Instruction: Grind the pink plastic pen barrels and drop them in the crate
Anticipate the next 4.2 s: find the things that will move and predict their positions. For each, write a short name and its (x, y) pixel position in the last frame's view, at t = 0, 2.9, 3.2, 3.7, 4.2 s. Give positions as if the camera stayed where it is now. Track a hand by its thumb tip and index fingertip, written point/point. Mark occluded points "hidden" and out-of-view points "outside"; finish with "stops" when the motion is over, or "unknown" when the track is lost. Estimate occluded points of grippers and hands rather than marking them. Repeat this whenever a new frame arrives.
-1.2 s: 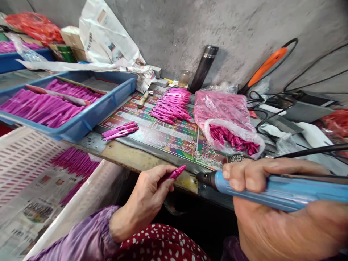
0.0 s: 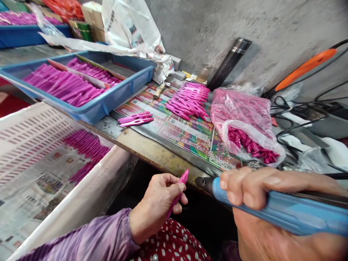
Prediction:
blue electric rotary tool: (283, 208) hidden (234, 179) (273, 191) (301, 200)
pink plastic pen barrel: (177, 194) (180, 189) (180, 189) (166, 167) (136, 116)
left hand: (193, 184)/(183, 188) (189, 183)/(184, 186) (185, 182)/(184, 185) (169, 165)/(170, 171) (140, 122)/(143, 124)

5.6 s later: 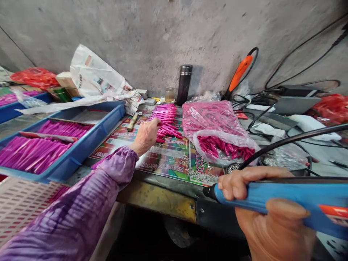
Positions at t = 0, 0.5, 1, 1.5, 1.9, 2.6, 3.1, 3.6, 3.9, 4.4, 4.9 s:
blue electric rotary tool: (283, 199) (273, 184) (263, 179) (263, 171) (271, 170) (279, 174) (279, 179) (281, 182) stops
pink plastic pen barrel: (158, 126) (159, 148) (166, 165) (179, 180) (179, 178) (177, 177) (180, 179) stops
left hand: (157, 127)/(161, 126) (168, 146)/(166, 147) (172, 166)/(175, 166) (185, 178)/(183, 183) (185, 176)/(182, 183) (188, 177)/(187, 177) (189, 180)/(185, 181) (188, 179)/(188, 180) stops
right hand: (294, 200)/(251, 182) (271, 182)/(240, 170) (253, 171)/(230, 164) (282, 163)/(241, 159) (299, 164)/(244, 159) (319, 173)/(249, 161) (331, 175)/(255, 164) (336, 179)/(259, 167) (319, 175)/(257, 166) (309, 176)/(256, 166) (307, 175)/(257, 167)

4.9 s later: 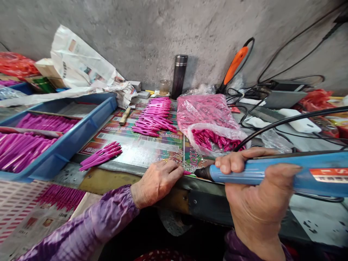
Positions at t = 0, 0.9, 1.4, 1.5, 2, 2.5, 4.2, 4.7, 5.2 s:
blue electric rotary tool: (272, 172) (285, 187) (265, 174) (264, 173) (269, 182) (280, 192) hidden hidden (240, 240)
pink plastic pen barrel: (174, 173) (165, 179) (161, 179) (160, 181) (163, 183) (163, 184) (166, 217) (165, 218) (152, 229)
left hand: (181, 173)/(182, 174) (173, 179)/(175, 179) (165, 178)/(170, 181) (165, 180)/(170, 182) (166, 186)/(170, 189) (165, 187)/(174, 179) (184, 199)/(178, 202) (180, 201)/(177, 204) (167, 218)/(164, 221)
right hand: (297, 165)/(248, 158) (293, 179)/(243, 167) (253, 166)/(225, 162) (254, 166)/(225, 162) (313, 177)/(241, 163) unknown

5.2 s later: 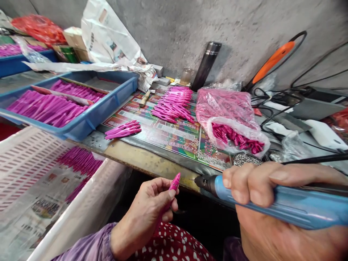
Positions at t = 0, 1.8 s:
blue electric rotary tool: (283, 200) (218, 177)

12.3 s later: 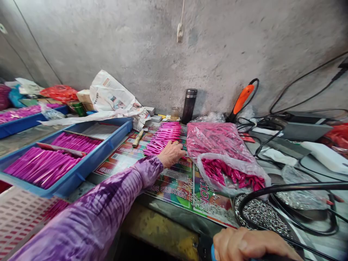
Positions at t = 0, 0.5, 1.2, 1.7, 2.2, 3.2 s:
blue electric rotary tool: hidden outside (260, 212) (211, 142) (193, 133) (253, 215)
pink plastic pen barrel: (178, 154) (179, 152) (163, 167) (155, 185) (157, 186) (163, 226)
left hand: (181, 155)/(181, 156) (181, 152)/(181, 155) (171, 162)/(169, 167) (167, 176)/(163, 178) (168, 176)/(164, 180) (177, 213)/(175, 211)

